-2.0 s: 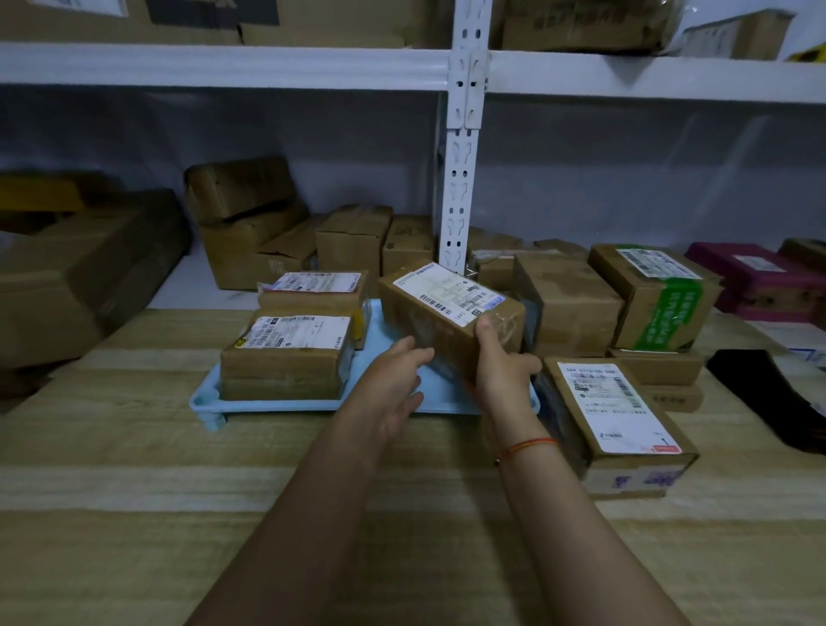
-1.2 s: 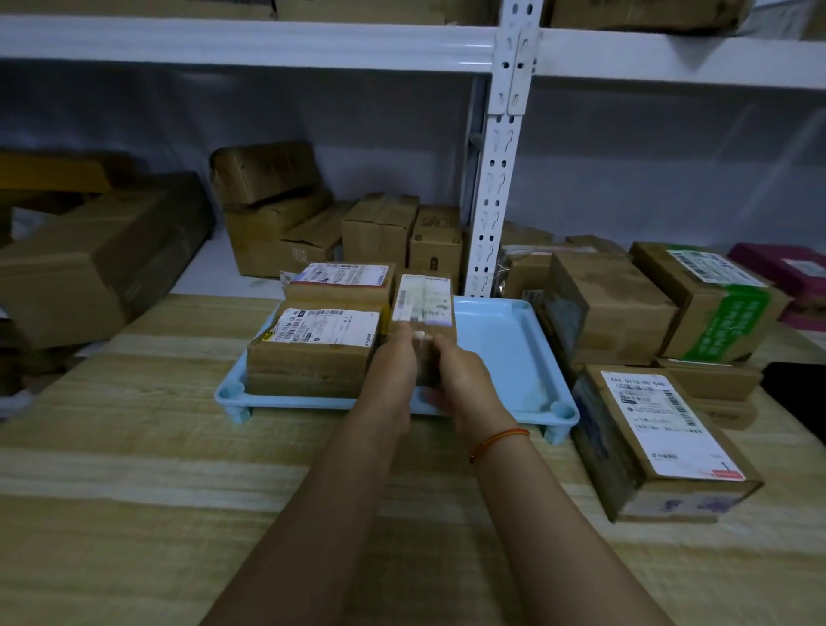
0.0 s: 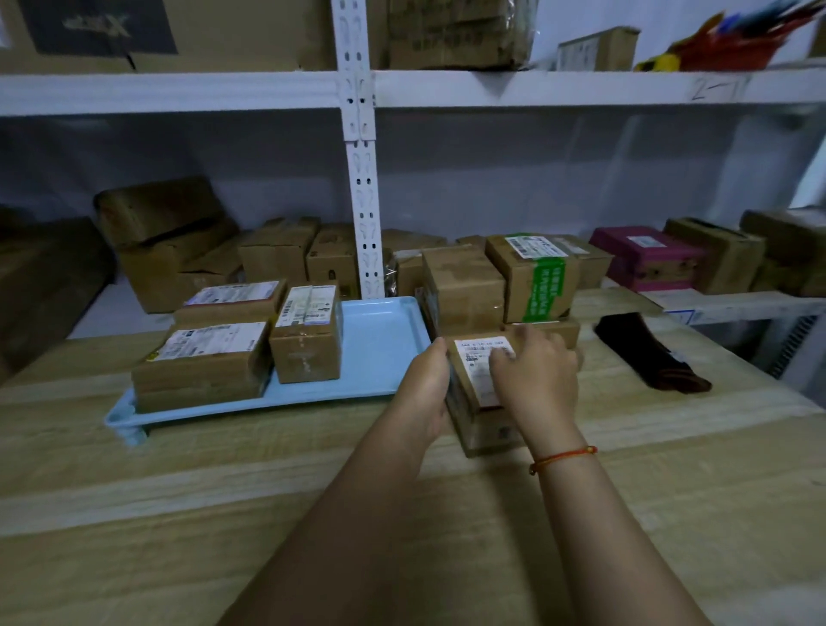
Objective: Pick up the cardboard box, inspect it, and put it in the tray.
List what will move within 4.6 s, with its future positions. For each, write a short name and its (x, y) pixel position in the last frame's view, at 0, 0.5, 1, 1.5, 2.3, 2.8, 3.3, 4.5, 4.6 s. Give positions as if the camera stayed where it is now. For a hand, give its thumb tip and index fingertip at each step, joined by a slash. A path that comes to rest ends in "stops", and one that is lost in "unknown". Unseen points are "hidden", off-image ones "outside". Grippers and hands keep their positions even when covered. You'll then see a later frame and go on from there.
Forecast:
cardboard box with purple-printed tape: (490, 391) (505, 368) (440, 326) (406, 313) (425, 311) (440, 318) (448, 328) stops
left hand: (447, 340)/(457, 354) (471, 345)/(501, 354) (402, 323)/(403, 320) (367, 321)/(364, 315) (394, 319)/(365, 306) (333, 300)/(373, 304) (359, 327)/(380, 327) (374, 329)/(389, 341) (375, 328)/(390, 336)
right hand: (500, 349)/(520, 336) (530, 356)/(539, 364) (468, 337)/(474, 339) (439, 337)/(439, 327) (396, 350)/(475, 306) (462, 324)/(445, 328) (493, 336)/(440, 337) (490, 350)/(449, 350) (493, 350)/(455, 347)

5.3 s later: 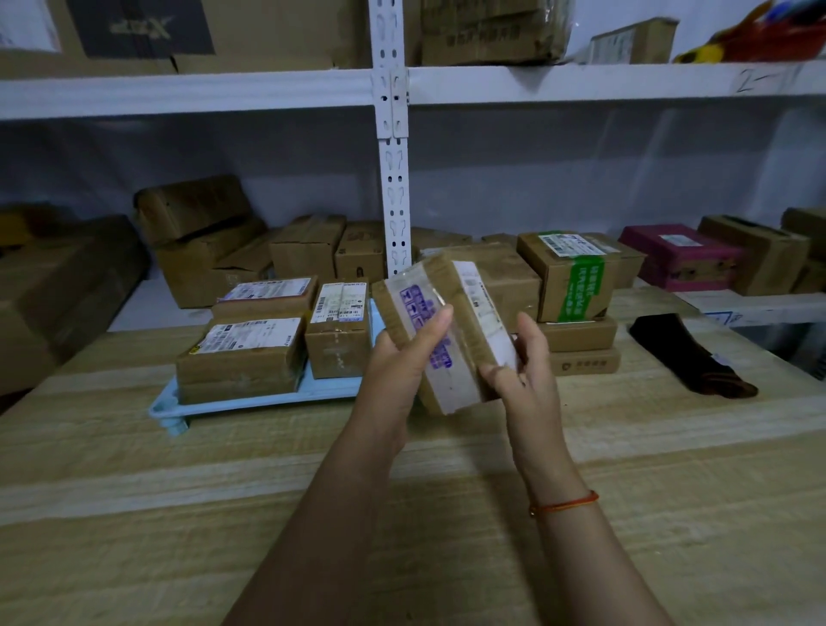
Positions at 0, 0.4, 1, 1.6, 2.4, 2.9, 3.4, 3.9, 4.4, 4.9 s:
cardboard box with purple-printed tape: (445, 332) (438, 318) (443, 314) (372, 269) (255, 251) (260, 263) stops
cardboard box with green tape: (568, 276) (568, 276) (568, 276) (568, 276) (568, 276) (568, 276) (568, 276) (568, 276) (564, 281) (587, 272)
left hand: (457, 313)/(440, 316) (462, 325)/(400, 304) (418, 304)/(402, 320) (323, 254)/(260, 259) (170, 237)/(212, 249) (177, 244)/(215, 254) (273, 221)/(297, 234) (514, 244)/(519, 251) (571, 208)/(555, 235) (537, 223)/(556, 233)
right hand: (481, 368)/(512, 308) (440, 393)/(516, 301) (485, 342)/(520, 321) (380, 279)/(395, 304) (286, 230)/(279, 258) (293, 237)/(287, 267) (361, 242)/(348, 269) (584, 271)/(589, 274) (604, 257)/(610, 265) (649, 254)/(665, 276)

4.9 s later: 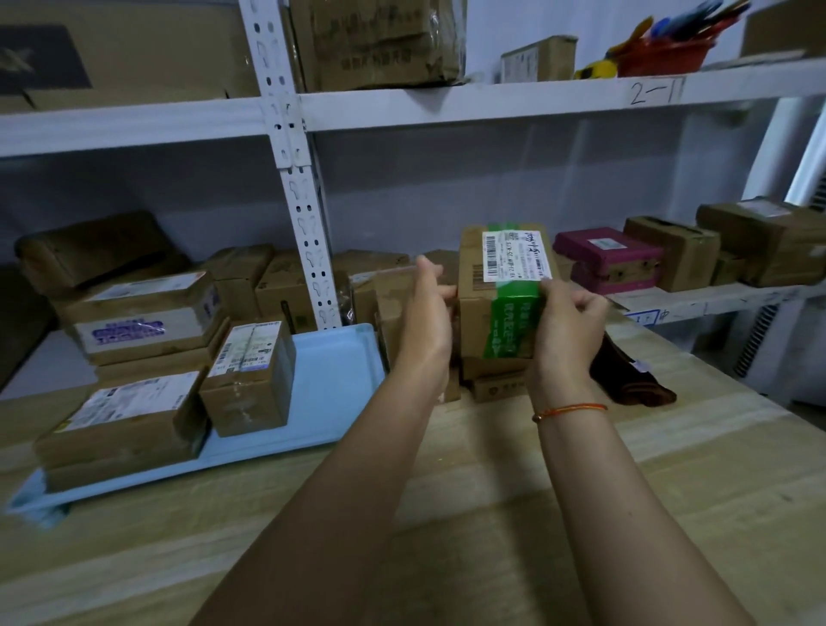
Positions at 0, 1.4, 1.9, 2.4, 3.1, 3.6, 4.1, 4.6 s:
cardboard box with green tape: (506, 290) (365, 330) (363, 334) (376, 348) (372, 334) (371, 335) (384, 345) (392, 341)
left hand: (424, 257)/(453, 262) (284, 334)/(330, 361) (294, 349)/(354, 369) (306, 376)/(325, 382) (337, 338)/(314, 320) (316, 357)/(294, 333) (337, 415)/(284, 318) (340, 426)/(286, 310)
right hand: (546, 277)/(563, 298) (433, 325)/(410, 315) (417, 333)/(384, 349) (398, 339)/(368, 356) (312, 409)/(400, 329) (419, 352)/(415, 320) (407, 361)/(405, 329) (419, 382)/(406, 361)

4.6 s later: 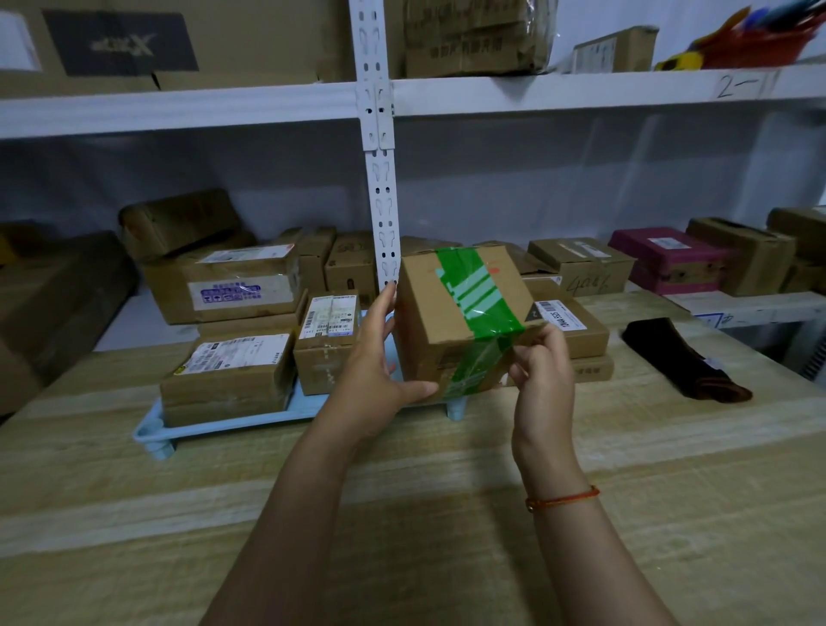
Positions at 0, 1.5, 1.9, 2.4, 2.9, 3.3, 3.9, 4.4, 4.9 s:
cardboard box with green tape: (466, 319) (443, 317) (441, 313) (441, 306) (337, 290) (229, 311) (200, 319) (204, 327) (205, 326)
left hand: (438, 386)/(395, 276) (382, 333)/(415, 344) (377, 329)/(397, 333) (384, 329)/(403, 333) (301, 335)/(297, 322) (173, 324)/(114, 286) (162, 353)/(152, 324) (167, 354)/(134, 337) (256, 307)/(212, 277)
right hand: (516, 350)/(505, 330) (500, 337)/(470, 338) (465, 331)/(491, 331) (430, 342)/(505, 314) (339, 324)/(409, 275) (240, 336)/(287, 269) (217, 312)/(274, 255) (225, 319)/(272, 270) (304, 319)/(333, 281)

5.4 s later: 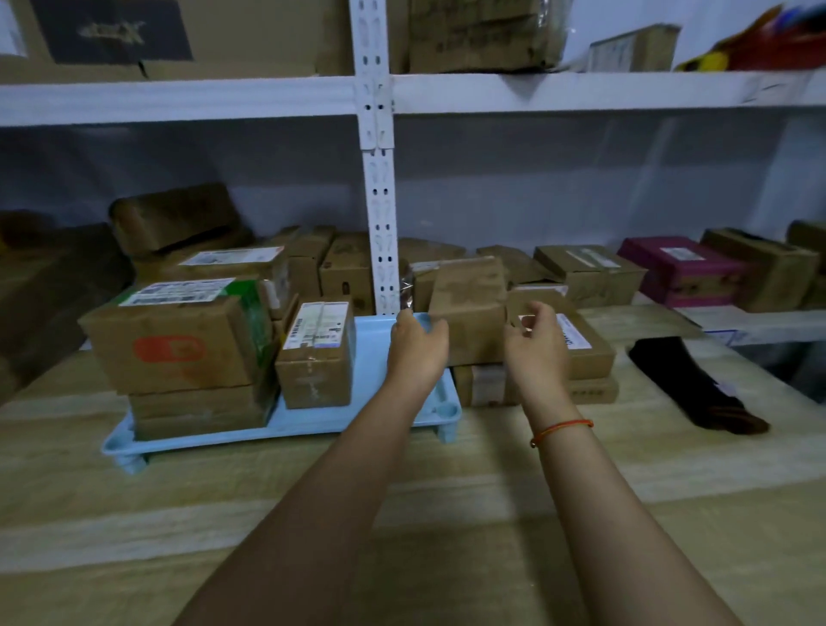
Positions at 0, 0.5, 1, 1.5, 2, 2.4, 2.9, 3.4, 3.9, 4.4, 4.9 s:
brown cardboard box with clear tape: (469, 310) (471, 313) (445, 321) (398, 364) (419, 351) (423, 350) (425, 373) (442, 371) (419, 373) (426, 373) (427, 375)
left hand: (436, 313)/(409, 302) (447, 304)/(434, 304) (394, 306)/(402, 315) (348, 354)/(361, 360) (363, 355)/(410, 371) (367, 356)/(415, 363) (358, 387)/(412, 375) (375, 406)/(391, 391) (387, 380)/(380, 341) (381, 422)/(363, 342) (371, 423)/(380, 353)
right hand: (508, 327)/(517, 309) (492, 344)/(496, 316) (476, 373)/(481, 321) (445, 378)/(434, 317) (455, 370)/(488, 301) (480, 350)/(489, 318) (507, 345)/(444, 356) (470, 385)/(463, 375) (425, 434)/(461, 351) (450, 379)/(455, 350) (467, 375)/(457, 374)

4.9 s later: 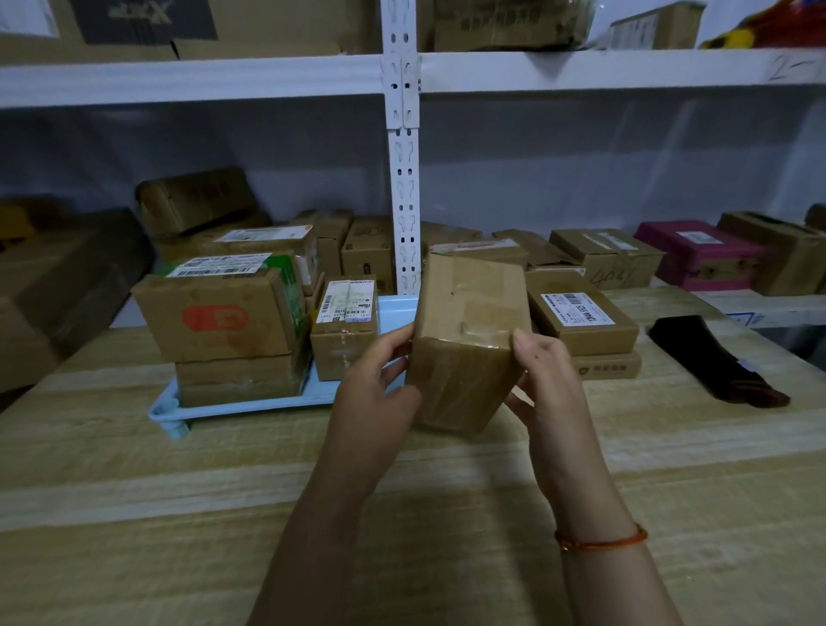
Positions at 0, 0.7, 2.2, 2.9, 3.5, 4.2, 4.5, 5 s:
brown cardboard box with clear tape: (467, 341) (468, 341) (464, 335) (463, 344) (473, 325) (437, 322) (452, 331) (470, 332)
left hand: (413, 385)/(422, 319) (439, 361)/(407, 320) (375, 322)/(414, 301) (363, 327)/(391, 306) (453, 341)/(435, 323) (375, 360)/(427, 362) (384, 361)/(439, 368) (371, 339)/(425, 368)
right hand: (512, 335)/(498, 338) (506, 390)/(501, 333) (521, 359)/(518, 359) (520, 378)/(499, 365) (543, 345)/(515, 324) (547, 348)/(527, 330) (532, 329)/(535, 320) (552, 314)/(547, 310)

